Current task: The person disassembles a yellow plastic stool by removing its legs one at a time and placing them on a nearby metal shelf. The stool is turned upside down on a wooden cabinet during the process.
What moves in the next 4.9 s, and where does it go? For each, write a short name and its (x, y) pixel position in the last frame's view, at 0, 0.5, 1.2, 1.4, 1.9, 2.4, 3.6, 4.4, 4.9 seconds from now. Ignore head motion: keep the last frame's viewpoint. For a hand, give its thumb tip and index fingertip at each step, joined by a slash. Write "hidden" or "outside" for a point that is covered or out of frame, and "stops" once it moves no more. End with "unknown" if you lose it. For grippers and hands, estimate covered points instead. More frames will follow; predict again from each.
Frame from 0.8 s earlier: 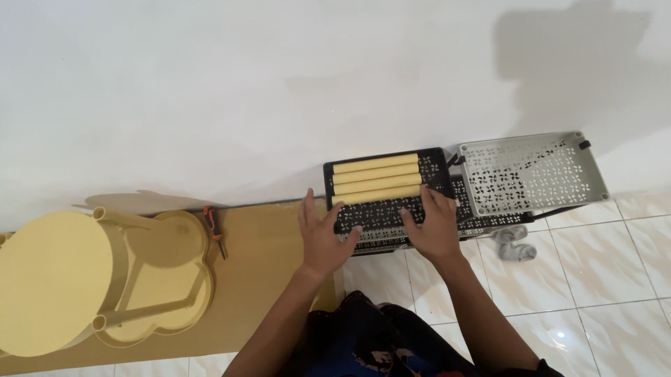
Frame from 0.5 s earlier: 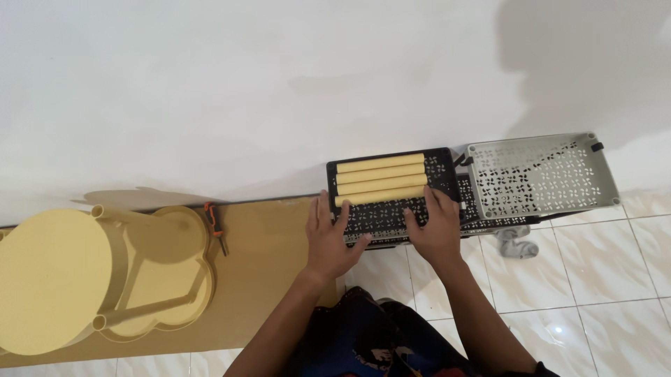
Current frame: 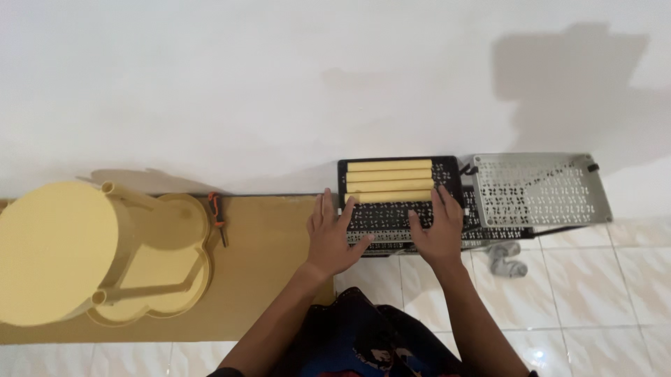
yellow plastic stool: (89, 257) (89, 257) (89, 257) (89, 257) (76, 266) (25, 267) outside outside outside
left hand: (371, 237)/(351, 199) (293, 281)/(262, 248) (120, 368)/(77, 351) outside outside outside (6, 263)/(6, 253) (11, 249)/(2, 226) (4, 268)/(19, 266)
right hand: (413, 213)/(434, 191) (321, 270)/(325, 250) (142, 342)/(133, 320) (146, 276)/(164, 256) (94, 281)/(104, 274) (45, 274)/(59, 273) outside outside outside

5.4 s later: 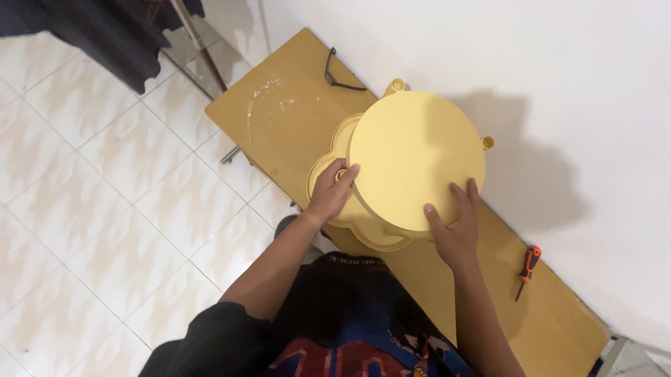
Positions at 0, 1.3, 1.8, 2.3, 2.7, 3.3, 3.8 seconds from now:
yellow plastic stool: (405, 168) (415, 189) (420, 194) (426, 213) (495, 272) outside (611, 359)
left hand: (356, 167)/(356, 170) (365, 178)/(367, 180) (363, 180)/(366, 177) (363, 202)/(369, 204) (426, 259)/(429, 258) (549, 346)/(536, 347) (550, 337)/(532, 333)
right hand: (427, 209)/(452, 187) (438, 233)/(460, 216) (448, 236)/(463, 218) (453, 267)/(470, 250) (529, 345)/(549, 335) outside outside

